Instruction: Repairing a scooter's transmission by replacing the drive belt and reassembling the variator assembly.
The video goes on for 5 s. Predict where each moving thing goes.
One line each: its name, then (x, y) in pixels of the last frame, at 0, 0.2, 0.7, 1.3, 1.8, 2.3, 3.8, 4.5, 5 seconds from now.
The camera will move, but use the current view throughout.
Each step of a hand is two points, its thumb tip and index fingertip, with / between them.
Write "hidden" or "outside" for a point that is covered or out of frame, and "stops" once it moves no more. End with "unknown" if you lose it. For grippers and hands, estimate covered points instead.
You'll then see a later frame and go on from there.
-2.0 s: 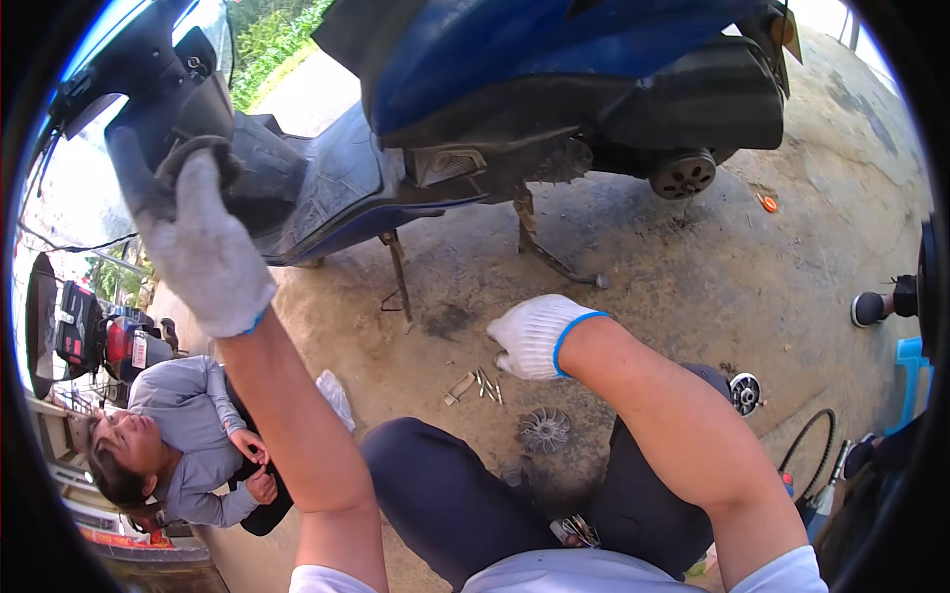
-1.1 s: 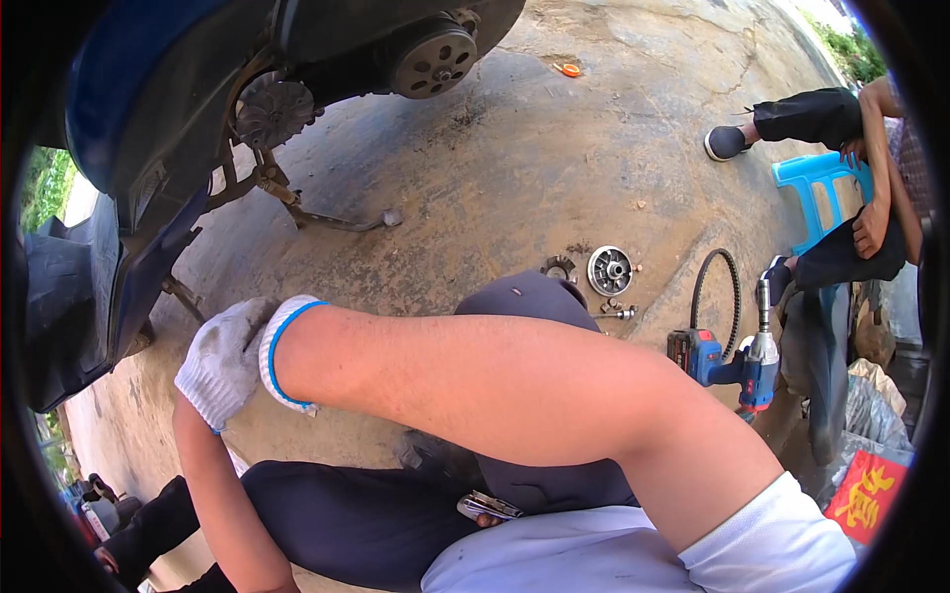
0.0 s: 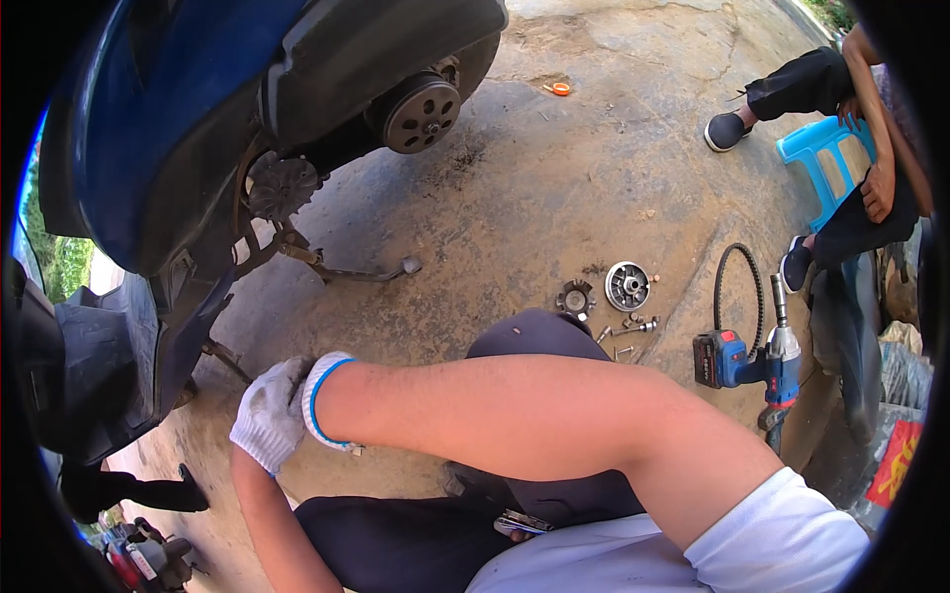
left hand: (310, 387)/(310, 365) (310, 390)/(310, 367) (303, 388)/(306, 369) (299, 392)/(299, 371) (302, 391)/(301, 368) (303, 395)/(298, 369) (206, 350)/(160, 320) (212, 385)/(187, 361) (263, 387)/(246, 351)
right hand: (336, 432)/(312, 420) (334, 428)/(313, 413) (342, 432)/(320, 418) (321, 437)/(304, 428) (333, 434)/(314, 422) (360, 418)/(341, 404) (387, 254)/(366, 246) (481, 99)/(448, 72) (519, 193)/(519, 192)

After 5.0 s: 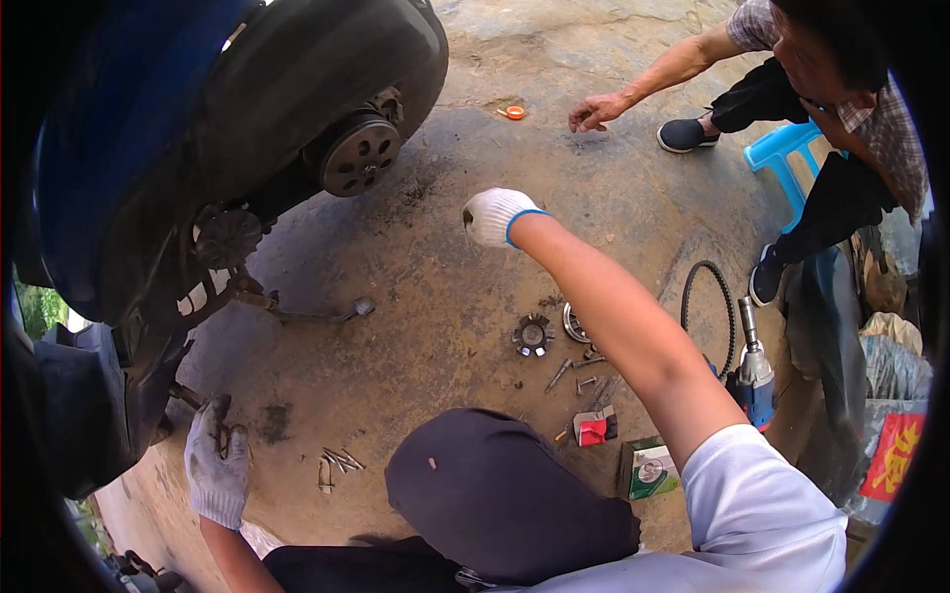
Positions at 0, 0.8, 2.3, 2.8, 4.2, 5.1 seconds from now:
black plastic air filter housing: (289, 96) (289, 96) (289, 96) (289, 96) (307, 101) (281, 116)
left hand: (229, 433)/(210, 398) (289, 480)/(277, 449) (289, 464)/(281, 439) (289, 455)/(284, 427) (221, 279)/(181, 246) (230, 321)/(231, 327)
right hand: (478, 227)/(479, 225) (310, 484)/(298, 468) (317, 474)/(307, 463) (300, 460)/(292, 448) (270, 181)/(295, 193) (244, 159)/(272, 193)

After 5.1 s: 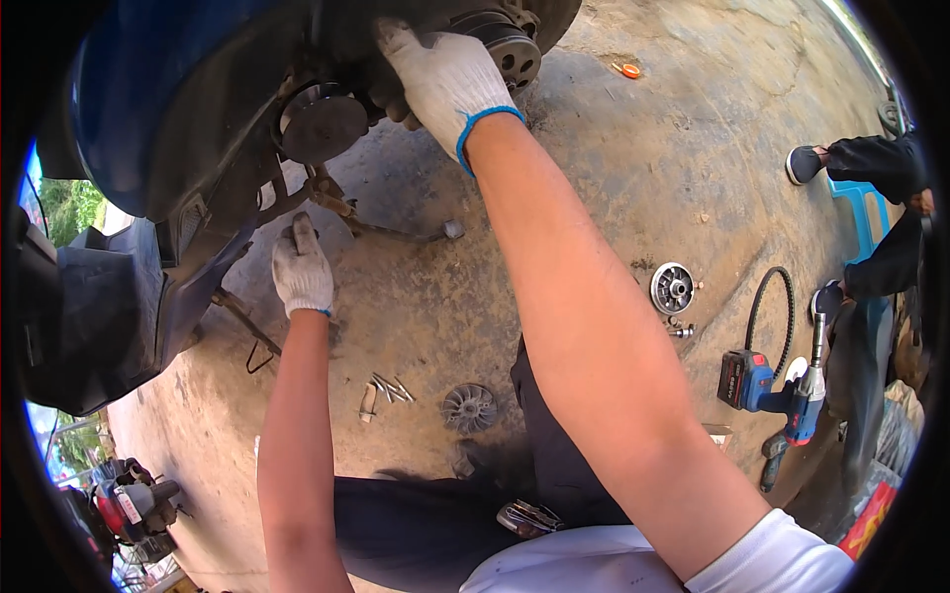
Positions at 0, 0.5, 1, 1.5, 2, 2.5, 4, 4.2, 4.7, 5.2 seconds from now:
black plastic air filter housing: (408, 12) outside outside outside outside outside outside stops
left hand: (304, 222)/(301, 229) (395, 375)/(387, 371) (396, 374)/(383, 361) stops
right hand: (381, 34)/(398, 83) (387, 31)/(387, 53) (382, 40)/(383, 60) (379, 42)/(382, 61) (376, 42)/(379, 60) (388, 30)/(395, 65) (387, 35)/(392, 63) stops

